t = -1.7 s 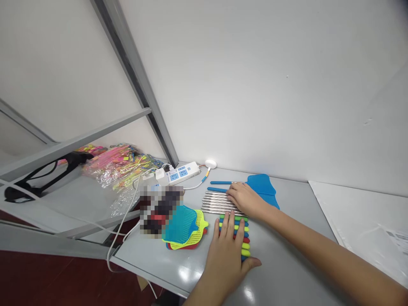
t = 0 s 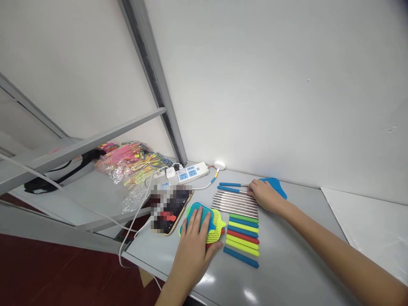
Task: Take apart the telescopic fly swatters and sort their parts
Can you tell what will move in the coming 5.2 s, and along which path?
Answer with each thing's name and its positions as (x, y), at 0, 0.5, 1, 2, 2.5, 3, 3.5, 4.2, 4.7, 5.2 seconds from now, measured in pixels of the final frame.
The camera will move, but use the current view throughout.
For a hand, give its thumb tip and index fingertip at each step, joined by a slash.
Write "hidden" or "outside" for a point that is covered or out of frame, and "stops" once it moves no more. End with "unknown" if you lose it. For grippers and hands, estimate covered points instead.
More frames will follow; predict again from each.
blue swatter handle grip: (228, 190) (228, 190) (232, 188) (309, 161) (291, 162) (293, 164) (294, 167) (343, 217) outside outside
blue mesh swatter head: hidden (282, 193) (290, 196) (279, 204) (266, 203) (265, 206) (264, 211) (287, 256) outside outside
telescopic metal rod: (244, 192) (245, 192) (251, 192) (291, 181) (276, 181) (278, 183) (277, 185) (308, 222) (309, 275) outside
teal mesh swatter head: (198, 218) (196, 218) (190, 217) stops
left hand: (217, 240)/(211, 212) (215, 237)/(210, 212) (210, 233)/(208, 212) (225, 196)/(218, 184) (227, 196)/(218, 184) (227, 196)/(220, 183) (226, 197)/(219, 184) (250, 264)/(250, 260) (245, 260)/(244, 261) outside/(251, 290)
right hand: (252, 190)/(252, 196) (251, 189)/(252, 195) (255, 192)/(256, 197) (287, 177)/(281, 188) (273, 177)/(266, 186) (275, 179)/(266, 187) (275, 180)/(267, 188) (300, 217)/(291, 225) outside outside

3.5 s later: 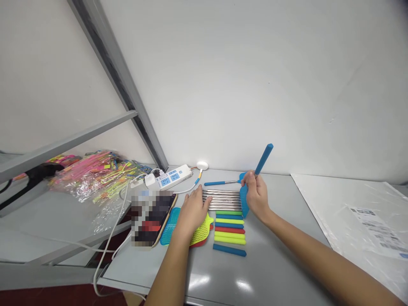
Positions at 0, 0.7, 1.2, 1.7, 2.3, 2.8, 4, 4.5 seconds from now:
blue swatter handle grip: (264, 159) (295, 185) (333, 258) (261, 284) outside outside (235, 254) (235, 257)
blue mesh swatter head: (244, 202) (265, 235) (324, 295) outside outside outside (328, 261) (324, 259)
telescopic metal rod: (254, 178) (281, 205) (286, 251) (292, 300) outside (327, 237) (265, 267) (263, 266)
left hand: (211, 197)/(203, 185) (238, 256)/(238, 251) (234, 253)/(233, 254) (239, 305)/(241, 279) outside outside (226, 255)/(228, 251) (225, 259)/(227, 253)
right hand: (252, 173)/(246, 182) (274, 202)/(268, 211) (325, 279)/(346, 301) outside outside (340, 245)/(339, 243) (288, 269)/(274, 260) (279, 265)/(271, 259)

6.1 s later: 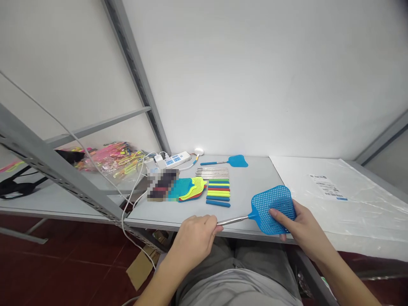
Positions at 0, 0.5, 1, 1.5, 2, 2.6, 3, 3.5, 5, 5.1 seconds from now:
blue mesh swatter head: (273, 210) (256, 221) (317, 194) (192, 188) (177, 189) (180, 187) stops
telescopic metal rod: (228, 222) (225, 227) (200, 207) (176, 210) (163, 220) (177, 184) (210, 164) (208, 165) hidden hidden
blue swatter handle grip: (208, 163) (208, 163) (208, 163) (208, 163) (208, 163) (208, 163) (208, 163) (208, 163) (221, 159) (224, 158)
blue mesh swatter head: (238, 161) (238, 161) (238, 161) (238, 161) (238, 161) (238, 161) (238, 161) (238, 161) (256, 161) (259, 161)
telescopic metal rod: (222, 162) (222, 162) (222, 162) (222, 162) (222, 162) (222, 162) (222, 162) hidden (231, 161) (233, 160)
left hand: (217, 226)/(212, 233) (223, 229)/(228, 227) (202, 209)/(203, 221) (186, 198)/(189, 206) (145, 201)/(161, 204) (165, 175)/(172, 178) (188, 177)/(198, 174) (201, 188)/(209, 197) (215, 167)/(213, 166) (216, 168)/(214, 166)
right hand: (269, 210)/(272, 212) (256, 223)/(253, 223) (298, 198)/(306, 196) (188, 201)/(188, 167) (177, 200)/(175, 182) (191, 187)/(189, 190) (220, 161)/(220, 166) (215, 163)/(212, 167) (230, 160)/(229, 162) (232, 159)/(231, 161)

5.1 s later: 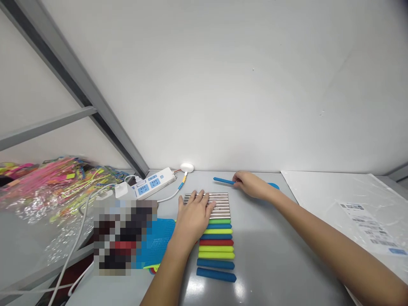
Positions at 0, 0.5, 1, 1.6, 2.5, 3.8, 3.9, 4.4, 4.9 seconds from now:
blue swatter handle grip: (224, 181) (232, 178) (400, 246) outside (364, 259) (216, 294) outside hidden hidden
blue mesh swatter head: (273, 186) (295, 192) outside outside (289, 275) (316, 298) (315, 295) (342, 277) (353, 283)
telescopic metal rod: (237, 184) (250, 182) (288, 219) outside (315, 266) (247, 305) outside (267, 288) outside
left hand: (213, 202)/(210, 194) (214, 202)/(210, 194) (213, 283)/(219, 269) outside/(234, 289) outside/(230, 287) outside outside (256, 295)/(253, 297) outside
right hand: (236, 184)/(234, 185) (248, 183)/(245, 184) (364, 264)/(356, 264) outside (307, 260)/(299, 254) outside outside (272, 305)/outside outside

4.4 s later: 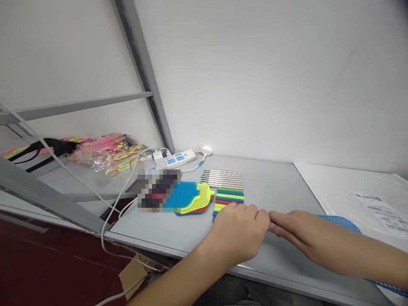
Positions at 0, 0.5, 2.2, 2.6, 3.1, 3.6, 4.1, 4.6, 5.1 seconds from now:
blue swatter handle grip: hidden hidden (235, 225) (233, 226) (234, 235) hidden hidden hidden (232, 235)
blue mesh swatter head: (341, 226) (346, 230) hidden (294, 208) (282, 195) (261, 228) (253, 227) (255, 230) (281, 207)
telescopic metal rod: (270, 224) (264, 257) hidden (393, 246) (384, 258) (354, 230) (350, 235) (348, 232) (375, 227)
left hand: (261, 224)/(258, 227) (252, 259)/(243, 275) (221, 226)/(224, 225) (221, 227)/(223, 224) (225, 237)/(224, 239) (227, 242)/(230, 238) (226, 241)/(230, 237) (225, 238)/(230, 235) (228, 247)/(232, 241)
right hand: (273, 229)/(281, 242) (282, 251)/(279, 264) unknown

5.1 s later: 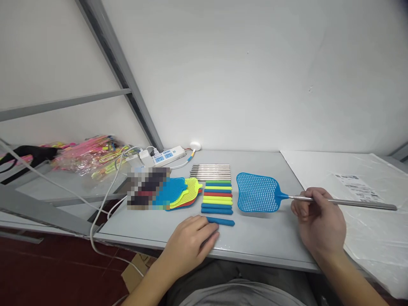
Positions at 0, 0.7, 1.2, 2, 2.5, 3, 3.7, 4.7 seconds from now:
blue mesh swatter head: (258, 193) (232, 218) (227, 245) (206, 221) (177, 194) (170, 194) stops
telescopic metal rod: (341, 202) (317, 208) (327, 238) (274, 202) (183, 202) (173, 209) (194, 211) (237, 158)
left hand: (215, 236)/(219, 231) (211, 227)/(208, 208) (214, 240)/(222, 248) (189, 216)/(192, 211) (134, 215)/(120, 208) (120, 220)/(124, 217) (175, 220)/(177, 224) (227, 192)/(233, 192)
right hand: (314, 192)/(309, 197) (289, 205)/(282, 211) (262, 236)/(267, 242) (243, 219)/(243, 241) (201, 194)/(195, 194) (184, 190)/(178, 192) (218, 206)/(209, 201) (229, 147)/(225, 160)

